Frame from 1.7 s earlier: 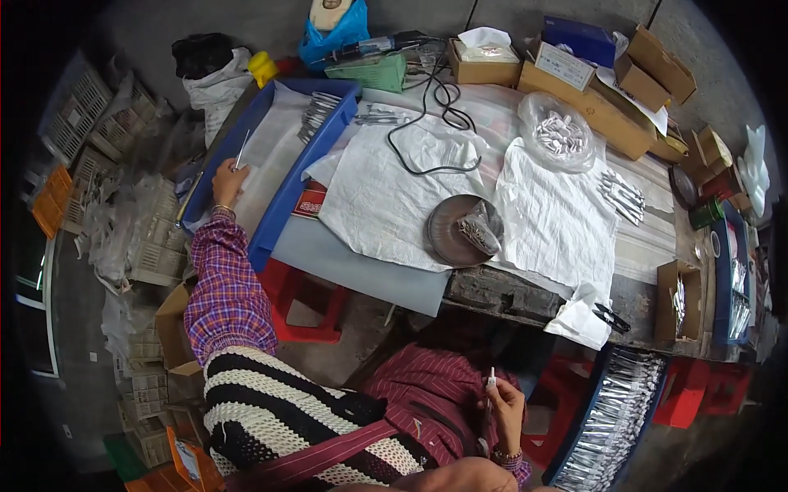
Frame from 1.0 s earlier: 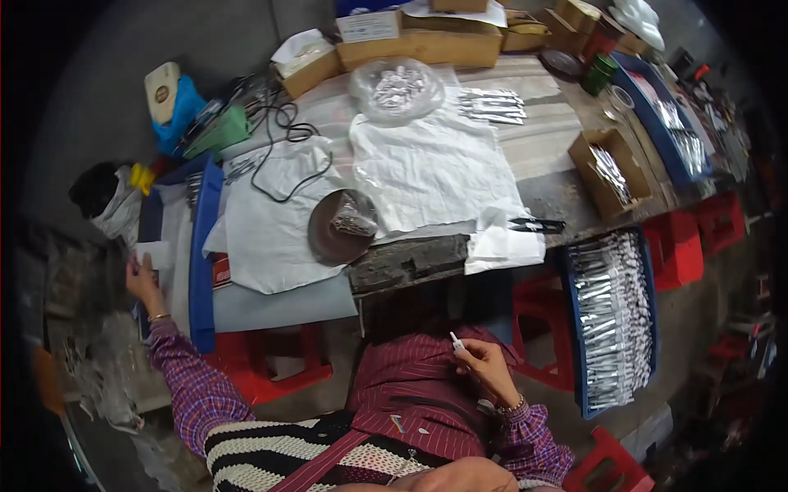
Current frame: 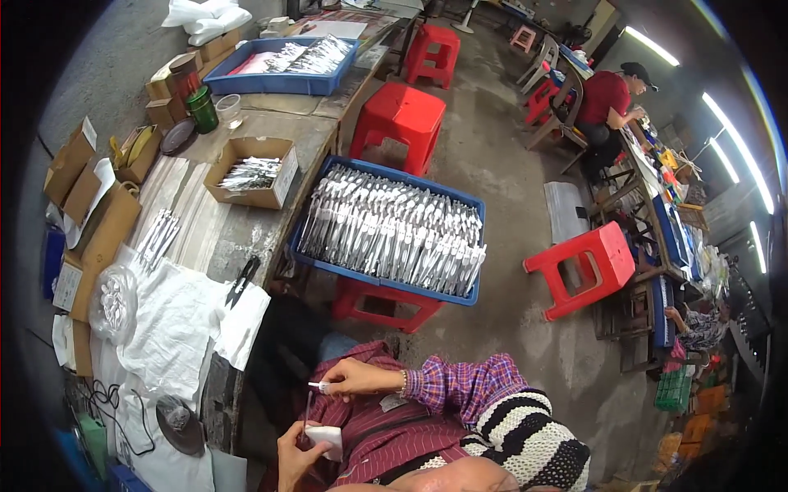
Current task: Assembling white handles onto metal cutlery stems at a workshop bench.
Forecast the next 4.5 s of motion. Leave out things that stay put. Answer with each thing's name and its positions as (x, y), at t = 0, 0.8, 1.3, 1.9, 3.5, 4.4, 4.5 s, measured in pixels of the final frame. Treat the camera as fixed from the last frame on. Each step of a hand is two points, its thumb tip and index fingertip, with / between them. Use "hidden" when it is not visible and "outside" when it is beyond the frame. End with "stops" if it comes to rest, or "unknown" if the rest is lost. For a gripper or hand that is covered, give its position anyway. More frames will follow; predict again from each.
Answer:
red-handled screwdriver: (307, 416) (288, 380) (285, 389) (325, 376) hidden hidden hidden
small white wiping pad: (324, 442) (305, 403) (303, 402) (331, 396) hidden hidden hidden
metal cutlery stem with white end: (327, 387) (329, 397) (330, 389) (368, 396) (373, 278) (354, 223) (352, 223)
left hand: (330, 446)/(317, 428) (309, 396)/(298, 393) (303, 396)/(290, 388) (325, 387)/(312, 377) outside unknown
right hand: (324, 390)/(328, 393) (332, 404)/(325, 403) (334, 398)/(324, 396) (341, 378)/(329, 385) (365, 266)/(357, 263) (354, 220)/(357, 209) (353, 220)/(356, 209)

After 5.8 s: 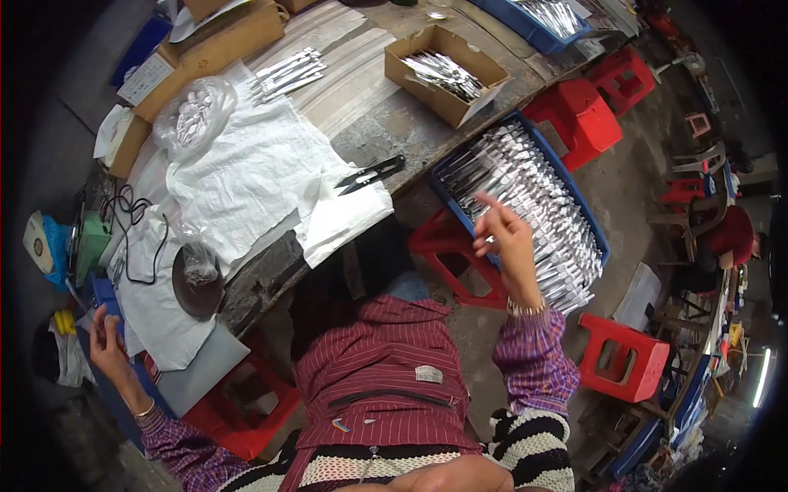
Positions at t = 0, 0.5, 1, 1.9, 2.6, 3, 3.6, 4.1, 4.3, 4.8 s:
red-handled screwdriver: (90, 312) (220, 170) (259, 90) (254, 85) (313, 246) (370, 354) (376, 367) (375, 368) (375, 368) (368, 348)
metal cutlery stem with white end: hidden hidden hidden (272, 87) (403, 343) (419, 331) (410, 333) (409, 337) (406, 337) (406, 328)
left hand: (106, 317)/(102, 307) (239, 191)/(245, 181) (263, 97)/(255, 90) (258, 96)/(252, 98) (371, 338)/(372, 335) (370, 348)/(383, 335) (377, 362)/(397, 348) unknown
right hand: (490, 212)/(480, 199) (261, 402)/(223, 432) (304, 367)/(271, 370) (376, 345)/(365, 337) (405, 336)/(394, 335) (421, 337)/(414, 336) (405, 345)/(403, 339) (404, 348)/(401, 342) (403, 348)/(401, 343) (404, 338)/(399, 333)

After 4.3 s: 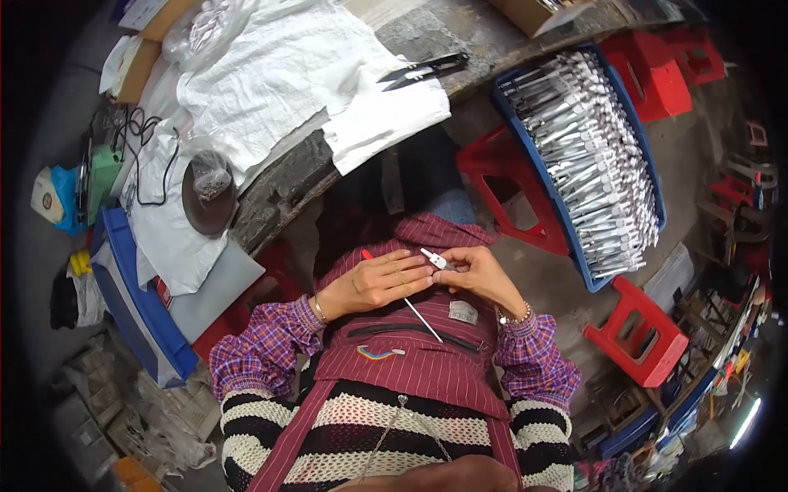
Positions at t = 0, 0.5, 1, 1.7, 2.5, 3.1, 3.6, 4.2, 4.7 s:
red-handled screwdriver: (403, 296) (398, 272) (393, 248) (403, 250) (413, 245) (414, 247) (416, 248) (423, 257) (418, 249)
metal cutlery stem with white end: (442, 263) (443, 253) (449, 250) (477, 250) (440, 261) (438, 265) (441, 261) (438, 263) (448, 251)
left hand: (405, 291)/(430, 279) (392, 269)/(404, 266) (399, 266)/(404, 262) (405, 267)/(406, 265) (421, 271)/(419, 272) (421, 273)/(419, 275) (420, 271)/(419, 270) (423, 272)/(422, 260) (419, 274)/(418, 263)
right hand: (436, 277)/(435, 270) (439, 264)/(435, 258) (446, 258)/(440, 254) (483, 228)/(468, 244) (433, 273)/(432, 261) (428, 278)/(428, 266) (432, 272)/(430, 261) (432, 271)/(430, 264) (442, 260)/(440, 253)

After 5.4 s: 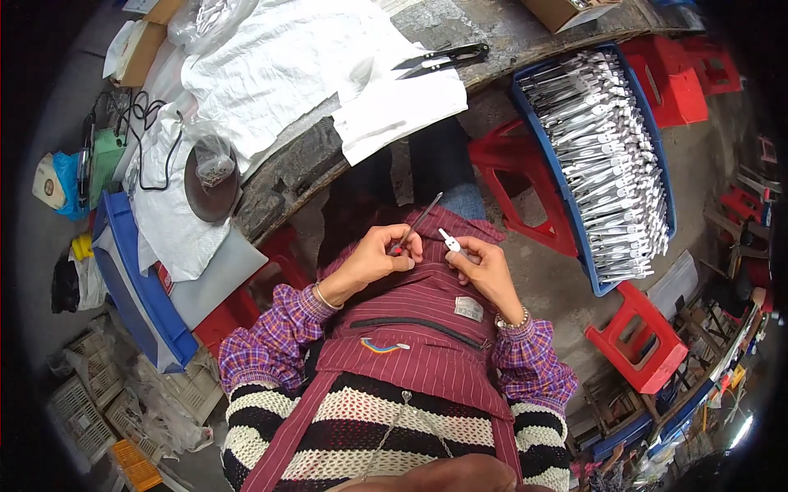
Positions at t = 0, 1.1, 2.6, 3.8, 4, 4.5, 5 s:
red-handled screwdriver: (414, 228) (418, 255) (412, 275) (431, 235) (411, 194) (417, 258) (420, 259)
metal cutlery stem with white end: (456, 247) (473, 234) (470, 242) (483, 233) (490, 236) (478, 234) (475, 235)
left hand: (413, 264)/(416, 257) (405, 282)/(415, 253) (395, 273)/(417, 284) (417, 249)/(418, 232) (398, 223)/(395, 203) (399, 281)/(407, 256) (403, 279)/(411, 260)
right hand: (451, 257)/(448, 245) (468, 241)/(464, 229) (469, 248)/(472, 229) (481, 241)/(481, 224) (486, 242)/(487, 227) (476, 241)/(474, 227) (472, 245)/(475, 228)

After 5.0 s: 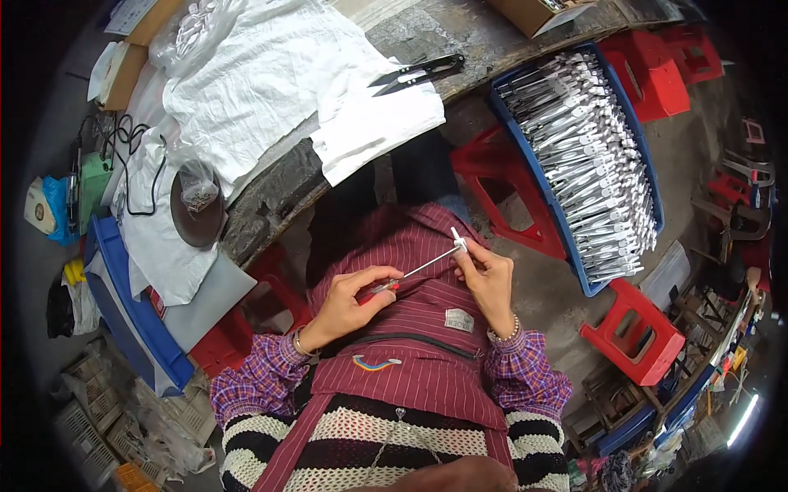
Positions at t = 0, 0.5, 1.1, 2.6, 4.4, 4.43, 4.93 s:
red-handled screwdriver: (408, 274) (409, 280) (406, 289) (424, 241) (418, 242) stops
metal cutlery stem with white end: (462, 246) (462, 250) (456, 261) (452, 256) (588, 159) (586, 157) (576, 134)
left hand: (391, 295)/(398, 276) (393, 299)/(398, 281) (395, 302)/(406, 289) (422, 273)/(419, 254) (420, 273)/(415, 254) (420, 273)/(415, 255) (421, 277)/(418, 261)
right hand: (459, 256)/(461, 239) (462, 257)/(465, 242) (453, 270)/(456, 256) (449, 258)/(446, 244) (590, 155)/(591, 145) (592, 150)/(595, 140) (576, 130)/(591, 120)

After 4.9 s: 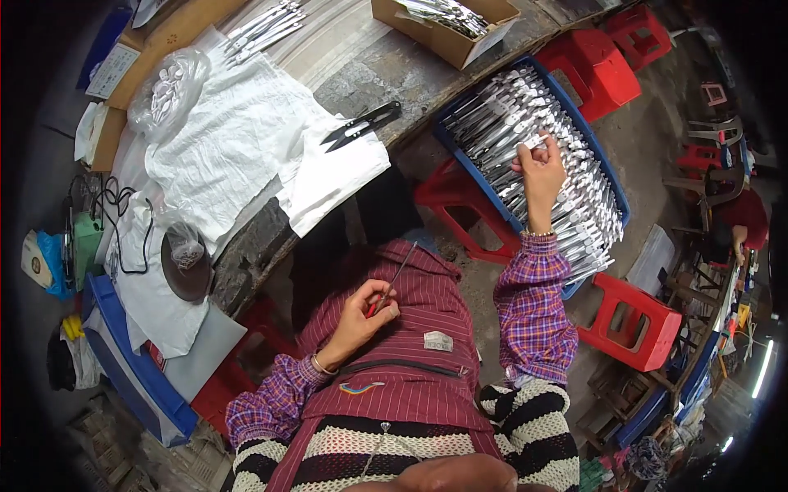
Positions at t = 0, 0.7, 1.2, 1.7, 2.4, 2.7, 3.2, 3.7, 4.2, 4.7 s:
red-handled screwdriver: (390, 283) (393, 282) (355, 246) (219, 38) (198, 35) (229, 99) (380, 328) (382, 287) stops
metal cutlery stem with white end: hidden hidden hidden hidden (238, 16) (302, 93) (400, 333) (423, 296) (425, 284) (422, 286)
left hand: (397, 309)/(392, 295) (399, 307)/(395, 294) (351, 279)/(349, 262) (222, 51)/(219, 45) (210, 45)/(204, 50) (243, 118)/(243, 115) (355, 328)/(365, 320) (381, 317)/(385, 302) (380, 320)/(384, 305) (375, 326)/(380, 309)
right hand: (522, 146)/(536, 133) (544, 154)/(539, 148) (431, 263)/(423, 263) (401, 286)/(395, 287) (400, 285)/(390, 282) (398, 282)/(389, 278) (399, 304)/(382, 307) (418, 294)/(407, 288) (423, 290)/(415, 273) (420, 294)/(413, 277)

